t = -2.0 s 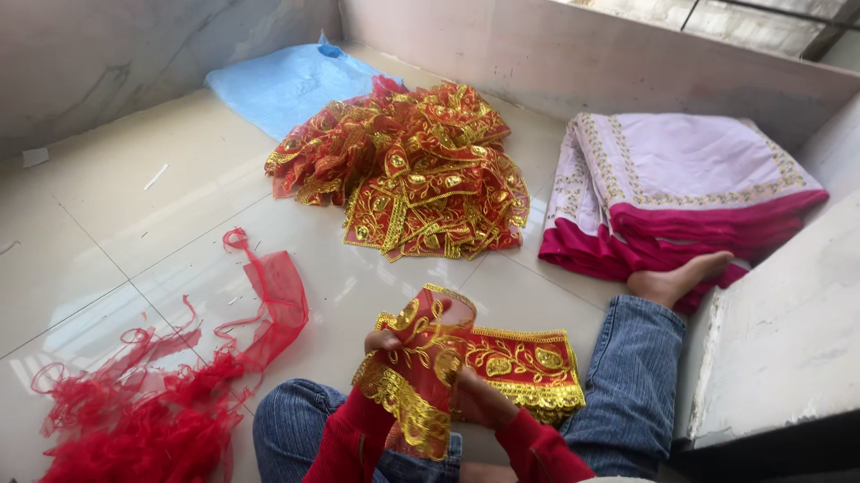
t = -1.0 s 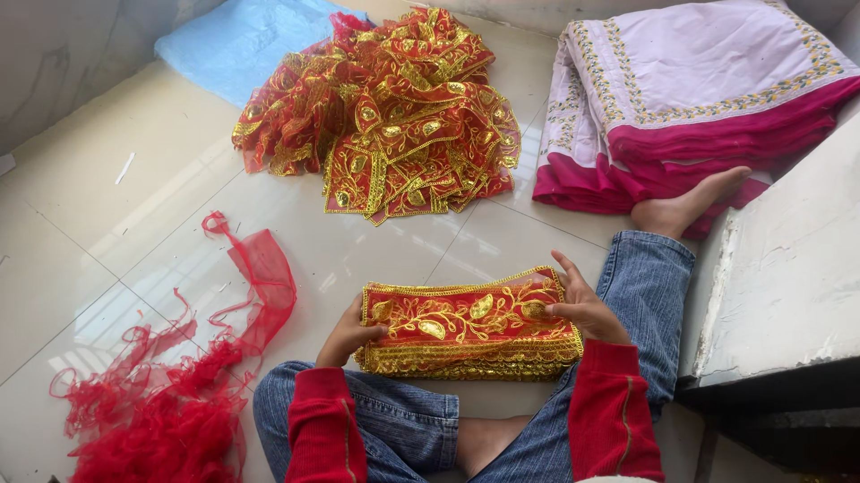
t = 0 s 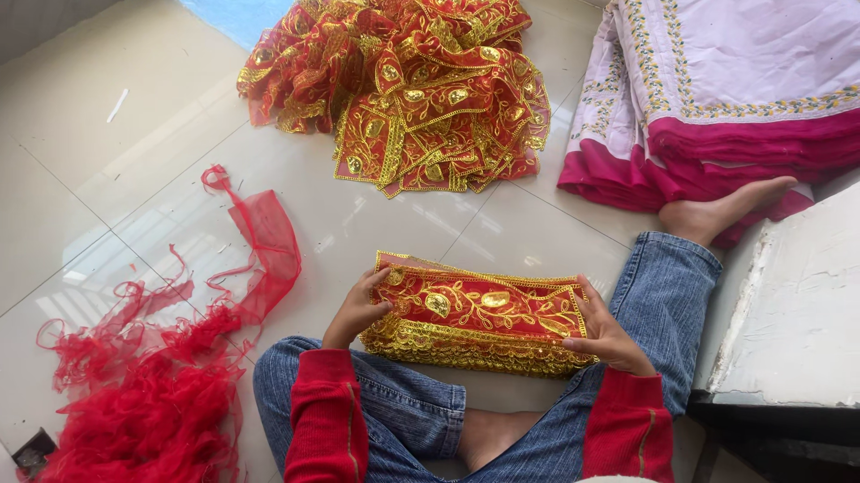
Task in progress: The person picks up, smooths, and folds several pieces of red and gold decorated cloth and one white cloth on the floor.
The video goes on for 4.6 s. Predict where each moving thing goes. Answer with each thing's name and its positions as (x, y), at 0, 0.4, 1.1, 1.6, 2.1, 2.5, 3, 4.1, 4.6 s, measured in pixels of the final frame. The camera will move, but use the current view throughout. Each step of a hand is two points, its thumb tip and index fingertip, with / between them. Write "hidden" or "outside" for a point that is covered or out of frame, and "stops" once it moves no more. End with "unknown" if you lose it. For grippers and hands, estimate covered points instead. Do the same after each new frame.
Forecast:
red and gold embroidered cloth strip: hidden hidden hidden hidden hidden hidden (434, 142) (413, 150) (366, 269)
left hand: (392, 305)/(389, 268) (389, 312)/(391, 269) (472, 327)/(479, 301) (481, 327)/(477, 294) (480, 325)/(466, 289) (468, 307)/(449, 275) (440, 280)/(432, 266) (413, 257)/(421, 250) (361, 267)/(365, 255)
right hand: (563, 343)/(577, 279) (580, 330)/(579, 284) (572, 331)/(572, 282) (570, 328)/(577, 280) (587, 329)/(585, 286) (501, 235)/(500, 223) (467, 170)/(475, 170) (434, 179)/(435, 184) (393, 319)/(384, 279)

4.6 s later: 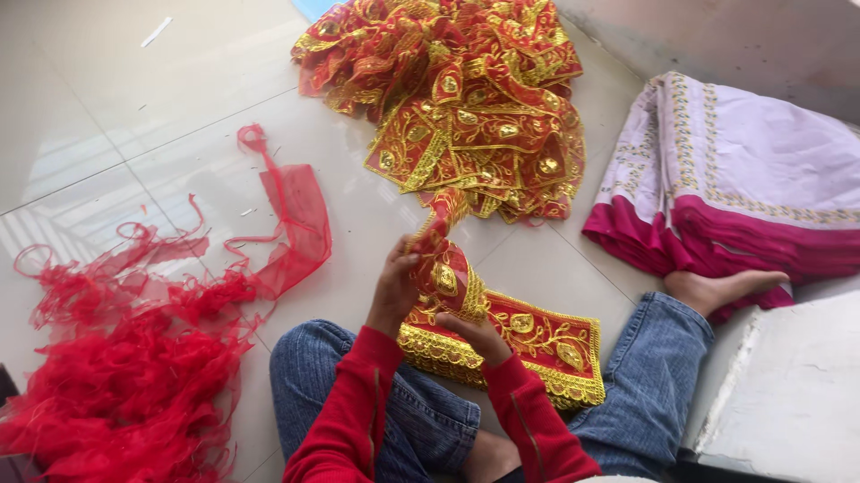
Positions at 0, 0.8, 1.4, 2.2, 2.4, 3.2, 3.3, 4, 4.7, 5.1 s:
red and gold embroidered cloth strip: (446, 262) (488, 314) (518, 344) (515, 340) (515, 340) (515, 340) (515, 340) (515, 340) hidden hidden
red and gold embroidered cloth strip: hidden hidden hidden hidden hidden (469, 202) (457, 215) (530, 304) (514, 337) (506, 336)
left hand: (415, 258)/(418, 247) (392, 273)/(402, 256) (446, 313)/(453, 261) (488, 323)/(484, 291) (486, 326)/(476, 291) (419, 238)/(436, 241) (417, 240)/(430, 236) (490, 314)/(493, 273) (431, 294)/(432, 249) (470, 307)/(481, 287)
right hand: (442, 314)/(434, 274) (594, 311)/(594, 277) (608, 363)/(613, 343) (608, 348)/(634, 330) (563, 299)/(571, 288) (447, 268)/(444, 273) (441, 286)/(439, 290) (597, 293)/(587, 272) (596, 371)/(611, 339) (588, 356)/(599, 337)

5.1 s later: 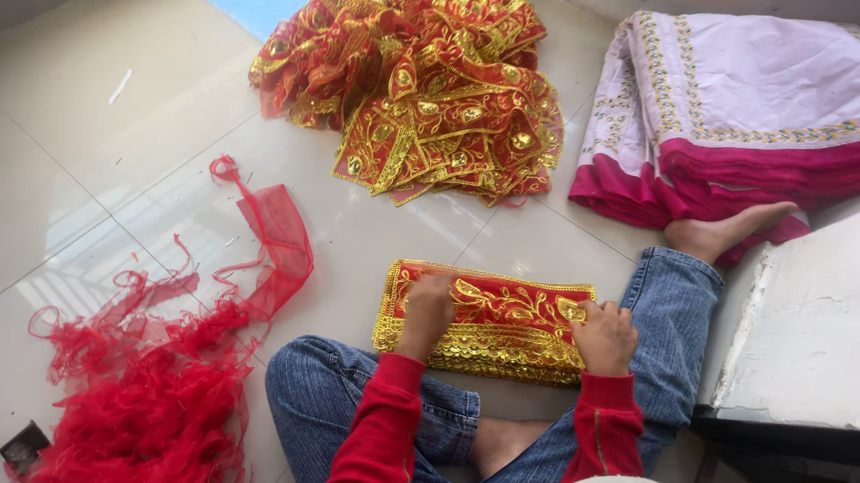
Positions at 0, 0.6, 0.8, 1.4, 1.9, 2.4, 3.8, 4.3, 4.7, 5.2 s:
red and gold embroidered cloth strip: hidden hidden hidden hidden hidden (495, 158) (483, 312) (483, 322) (486, 315) (490, 332)
left hand: (447, 296)/(455, 275) (490, 361)/(487, 288) (479, 371)/(487, 298) (457, 269)/(453, 261) (435, 253)/(438, 249) (434, 254)/(439, 251) (291, 358)/(386, 289) (385, 316)/(382, 275) (385, 310)/(384, 281) (397, 303)/(392, 298)
right hand: (573, 325)/(582, 305) (522, 354)/(527, 326) (519, 364)/(522, 330) (496, 234)/(497, 231) (490, 167)/(496, 168) (471, 150)/(478, 169) (610, 254)/(618, 261) (586, 295)/(599, 298) (583, 300)/(600, 303) (488, 212)/(489, 223)

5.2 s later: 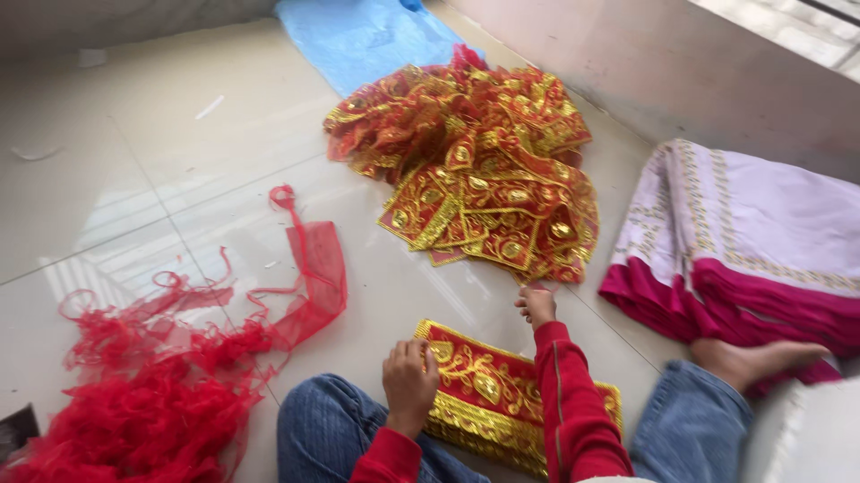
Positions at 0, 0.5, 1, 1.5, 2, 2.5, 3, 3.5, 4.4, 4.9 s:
red and gold embroidered cloth strip: hidden (539, 220) (507, 322) (503, 385) (506, 385) (498, 382) (498, 382) (498, 382) (498, 382) hidden
red and gold embroidered cloth strip: hidden hidden hidden hidden hidden hidden (503, 220) (589, 301) (533, 390) (518, 373)
left hand: (428, 351)/(424, 344) (435, 347)/(435, 340) (398, 353)/(442, 329) (420, 357)/(403, 320) (414, 368)/(412, 354) (423, 348)/(418, 338) (441, 337)/(441, 329) (539, 297)/(540, 290) (569, 324)/(590, 297) (437, 302)/(430, 286)
right hand: (520, 282)/(519, 292) (528, 234)/(532, 233) (638, 298)/(613, 299) (599, 394)/(599, 393) (603, 400)/(614, 391) (525, 286)/(535, 281) (515, 237)/(514, 234) (604, 346)/(604, 301) (564, 361)/(540, 323) (611, 428)/(600, 401)

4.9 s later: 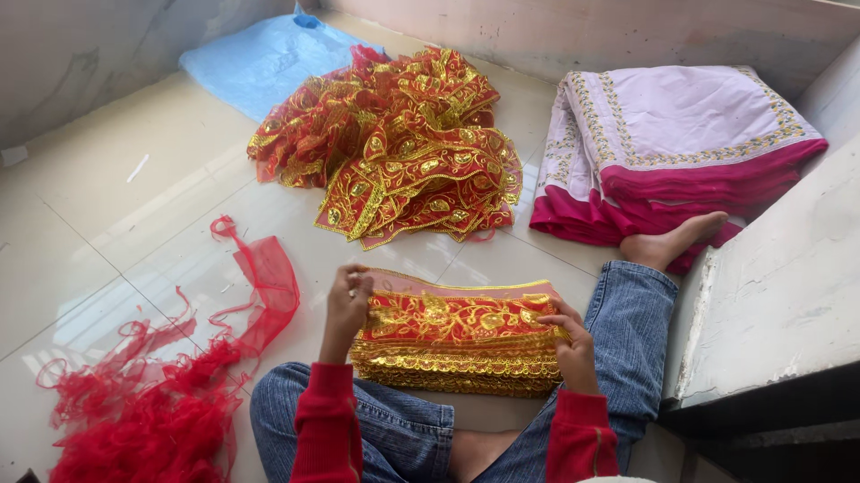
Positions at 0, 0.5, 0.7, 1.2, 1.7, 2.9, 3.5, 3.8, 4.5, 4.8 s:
red and gold embroidered cloth strip: (457, 319) (469, 328) (469, 335) (469, 338) stops
red and gold embroidered cloth strip: hidden hidden hidden hidden hidden hidden (416, 210) (372, 202) (424, 293) (403, 326)
left hand: (371, 279)/(363, 267) (394, 309)/(382, 271) (393, 314)/(381, 275) (427, 323)/(424, 297) (471, 372)/(451, 320) (440, 335)/(426, 309) (393, 284)/(396, 286) (363, 276)/(393, 273) (347, 295)/(387, 278) (384, 295)/(400, 282)
right hand: (555, 345)/(538, 323) (569, 336)/(557, 324) (563, 339)/(551, 325) (556, 342)/(550, 328) (489, 376)/(513, 327) (483, 359)/(502, 302) (403, 223)/(410, 227) (427, 182)/(416, 186) (479, 265)/(449, 270) (457, 286)/(430, 288)

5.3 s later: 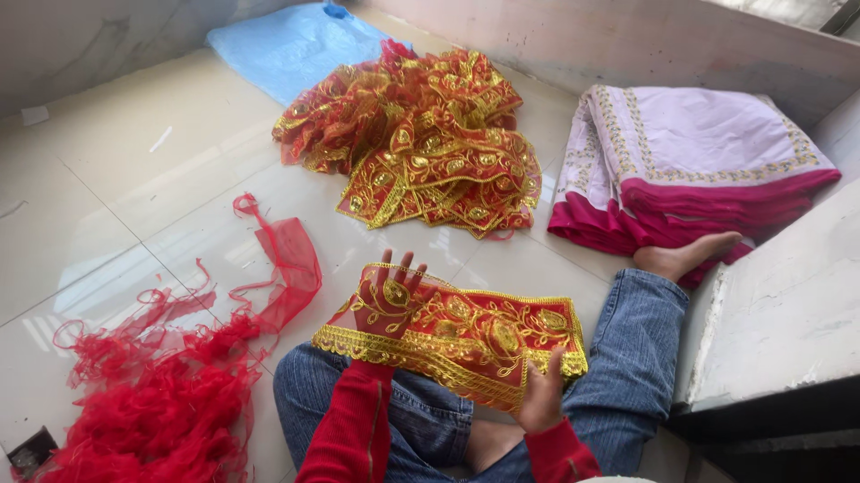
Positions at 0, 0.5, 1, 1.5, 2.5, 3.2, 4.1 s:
red and gold embroidered cloth strip: (437, 338) (484, 321) (483, 323) (483, 322) (483, 322) hidden hidden
red and gold embroidered cloth strip: hidden hidden hidden (496, 211) (513, 224) (479, 325) (478, 334)
left hand: (364, 277)/(389, 250) (359, 272)/(406, 274) (400, 298)/(393, 270) (379, 266)/(371, 256) (380, 269)/(426, 251) (390, 320)/(401, 289) (396, 301)/(389, 286)
right hand: (542, 347)/(507, 333) (559, 325)/(566, 289) (564, 332)/(582, 293) (489, 238)/(493, 233) (623, 151)/(598, 142) (565, 328)/(570, 286) (569, 316)/(582, 277)

